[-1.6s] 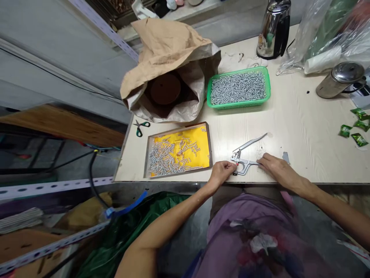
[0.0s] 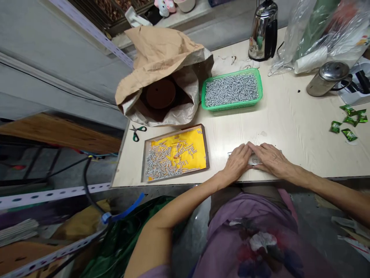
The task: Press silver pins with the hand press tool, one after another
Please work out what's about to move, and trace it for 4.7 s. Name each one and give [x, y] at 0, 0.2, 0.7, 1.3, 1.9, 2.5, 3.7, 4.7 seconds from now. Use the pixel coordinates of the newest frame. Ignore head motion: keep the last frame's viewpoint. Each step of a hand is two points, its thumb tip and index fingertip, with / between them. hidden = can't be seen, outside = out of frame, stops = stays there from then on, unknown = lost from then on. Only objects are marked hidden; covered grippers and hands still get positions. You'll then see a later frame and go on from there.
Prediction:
silver hand press pliers: [245, 160] [249, 158] [251, 160] [242, 152] [241, 150] [241, 154] [241, 154] [240, 156]
left hand: [251, 165]/[253, 150] [254, 164]/[256, 147] [255, 162]/[251, 161] [257, 168]/[263, 162] [210, 160]/[212, 160] [201, 159]/[204, 160] [230, 164]/[229, 165] [232, 164]/[227, 170]
right hand: [254, 162]/[246, 144] [258, 164]/[253, 147] [257, 159]/[259, 161] [261, 137]/[261, 138] [226, 160]/[230, 163] [241, 81]/[240, 75] [257, 160]/[253, 163] [249, 161]/[246, 141]

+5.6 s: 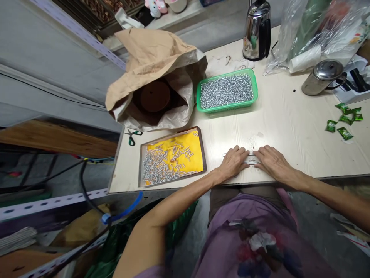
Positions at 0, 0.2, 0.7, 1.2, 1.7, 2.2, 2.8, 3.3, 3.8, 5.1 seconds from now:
silver hand press pliers: [246, 158] [247, 160] [238, 160] [235, 158] [234, 164] [234, 162] [237, 161] [237, 162] [237, 163] [249, 163]
silver pin: hidden hidden hidden hidden hidden [207, 156] [229, 169] [229, 169] [229, 170] hidden
left hand: [249, 164]/[248, 155] [249, 164]/[246, 161] [262, 183]/[261, 165] [225, 180]/[227, 175] [191, 153]/[193, 154] [205, 158]/[207, 158] [231, 171]/[229, 175] [233, 173]/[226, 178] [233, 173]/[227, 178] [250, 165]/[247, 163]
right hand: [255, 161]/[254, 156] [255, 160]/[255, 164] [253, 143]/[252, 141] [226, 174]/[229, 174] [227, 103]/[224, 104] [248, 148]/[244, 147] [253, 167]/[253, 171] [255, 168]/[253, 173] [251, 169]/[245, 144] [255, 162]/[255, 164]

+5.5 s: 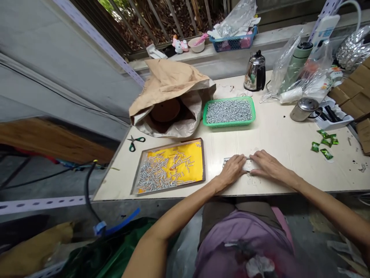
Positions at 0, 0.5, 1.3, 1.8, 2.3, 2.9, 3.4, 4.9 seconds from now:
silver hand press pliers: [244, 165] [231, 167] [231, 170] [233, 165] [235, 168] stops
silver pin: hidden hidden hidden [222, 167] [225, 172] [225, 175] [225, 176] hidden
left hand: [247, 171]/[247, 162] [257, 193]/[256, 176] [190, 161]/[192, 166] [219, 169]/[221, 172] [225, 173]/[225, 178] [226, 177]/[223, 182] [225, 176]/[222, 180] [256, 194]/[255, 177]
right hand: [251, 169]/[249, 162] [239, 156]/[236, 157] [225, 142]/[224, 144] [246, 146]/[242, 145] [249, 174]/[249, 176] [246, 178]/[242, 156] [247, 172]/[240, 160] [244, 152]/[245, 154]

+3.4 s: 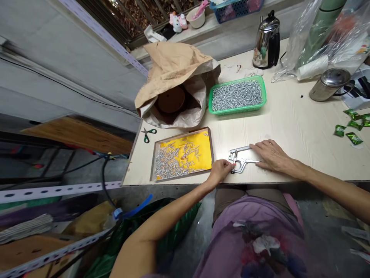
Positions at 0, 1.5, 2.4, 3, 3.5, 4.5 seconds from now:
silver hand press pliers: [243, 158] [242, 157] [236, 159] [240, 159] stops
left hand: [234, 164]/[232, 168] [267, 182]/[265, 165] [198, 154]/[200, 158] [231, 163]/[231, 165] [232, 166]/[231, 170] [234, 166]/[230, 172]
right hand: [257, 161]/[249, 148] [254, 140]/[254, 141] [240, 107]/[238, 104] [255, 166]/[252, 161] [257, 165]/[254, 166] [254, 166]/[251, 143]

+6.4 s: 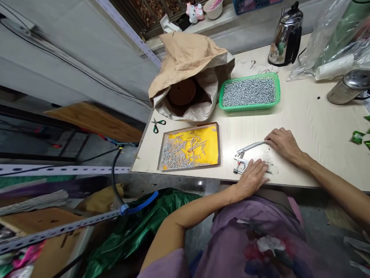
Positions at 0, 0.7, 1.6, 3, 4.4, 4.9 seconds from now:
silver hand press pliers: [247, 158] [243, 155] [248, 159] [248, 159] [257, 157] [247, 159]
left hand: [268, 179]/[270, 166] [206, 146]/[209, 146] [237, 162]/[236, 164] [241, 168]/[234, 172] [263, 157]/[256, 158] [268, 175]/[269, 160]
right hand: [266, 140]/[266, 142] [230, 152]/[230, 156] [262, 167]/[261, 168] [258, 165]/[254, 146] [267, 154]/[264, 159] [264, 142]/[262, 140]

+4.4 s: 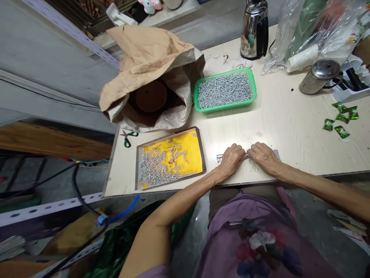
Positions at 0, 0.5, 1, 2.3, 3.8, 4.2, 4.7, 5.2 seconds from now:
silver hand press pliers: [242, 157] [233, 160] [232, 156] [232, 157] [232, 158] [231, 158] [231, 159] [240, 156]
left hand: [248, 155]/[242, 157] [255, 173]/[254, 158] [242, 193]/[245, 186] [220, 166]/[222, 167] [226, 169]/[223, 172] [227, 168]/[223, 171] [226, 167]/[224, 165] [242, 162]/[243, 146]
right hand: [251, 152]/[250, 157] [247, 140]/[246, 138] [221, 168]/[225, 170] [243, 161]/[243, 163] [242, 165]/[238, 150] [242, 164]/[236, 142] [243, 159]/[243, 153] [251, 161]/[246, 150]

